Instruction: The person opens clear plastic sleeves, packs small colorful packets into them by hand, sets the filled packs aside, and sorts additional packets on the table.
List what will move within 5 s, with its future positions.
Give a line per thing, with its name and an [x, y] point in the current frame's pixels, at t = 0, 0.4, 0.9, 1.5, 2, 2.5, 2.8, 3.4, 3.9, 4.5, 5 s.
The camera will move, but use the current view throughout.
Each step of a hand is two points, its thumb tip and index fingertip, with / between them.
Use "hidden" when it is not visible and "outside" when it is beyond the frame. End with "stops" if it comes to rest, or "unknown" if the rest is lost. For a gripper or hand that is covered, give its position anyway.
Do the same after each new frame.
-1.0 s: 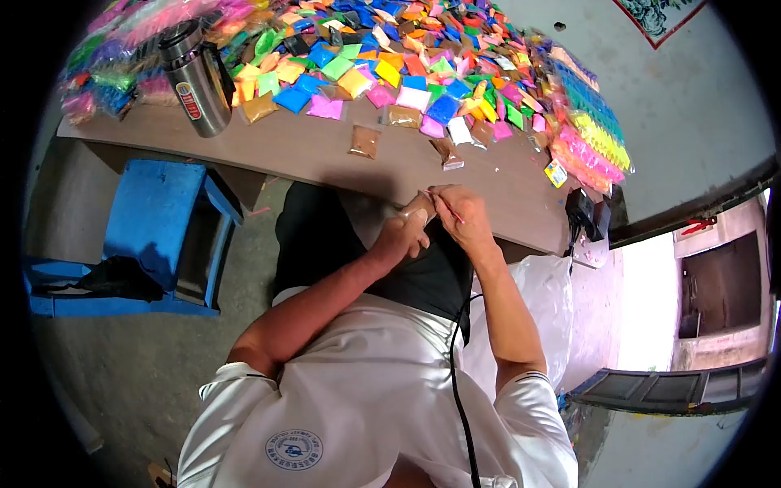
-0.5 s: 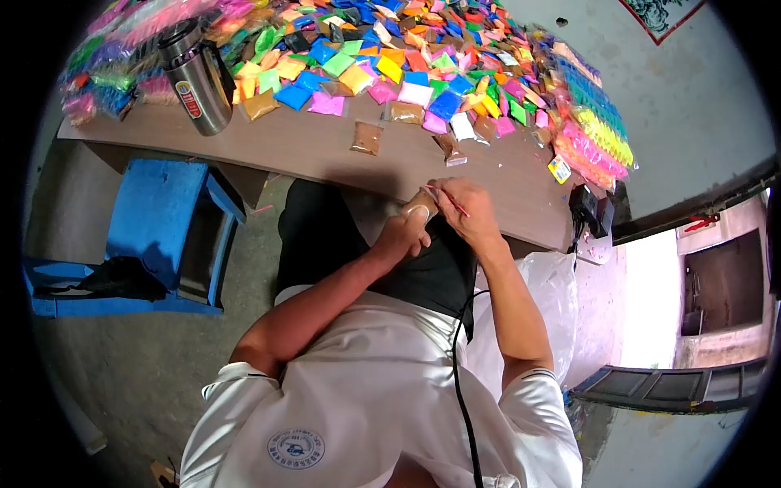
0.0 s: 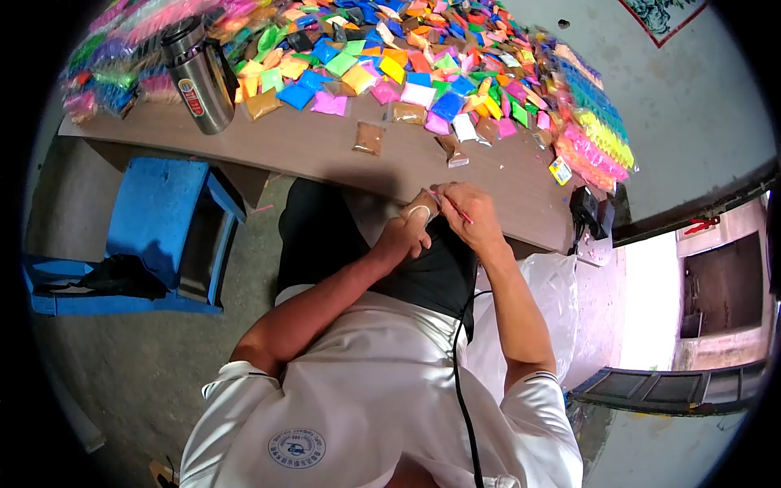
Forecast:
thin pink stick tool: [453, 206] [449, 205] [447, 201] [452, 206] [451, 216] [451, 215] [452, 221] [460, 218] [457, 211] [461, 212] [448, 232]
left hand: [423, 212]/[426, 229] [426, 210]/[428, 228] [424, 211]/[429, 221] [422, 216]/[426, 229] [427, 216]/[427, 237] [426, 219]/[425, 238] [427, 220]/[431, 227] [425, 222]/[426, 238] [426, 222]/[424, 241] [424, 221]/[424, 241] [431, 234]/[433, 221]
right hand: [441, 196]/[440, 191] [438, 196]/[439, 194] [435, 195]/[435, 191] [439, 194]/[442, 197] [439, 204]/[442, 204] [440, 204]/[439, 199] [439, 207]/[440, 204] [448, 205]/[449, 202] [446, 202]/[447, 199] [445, 201]/[445, 201] [436, 227]/[432, 229]

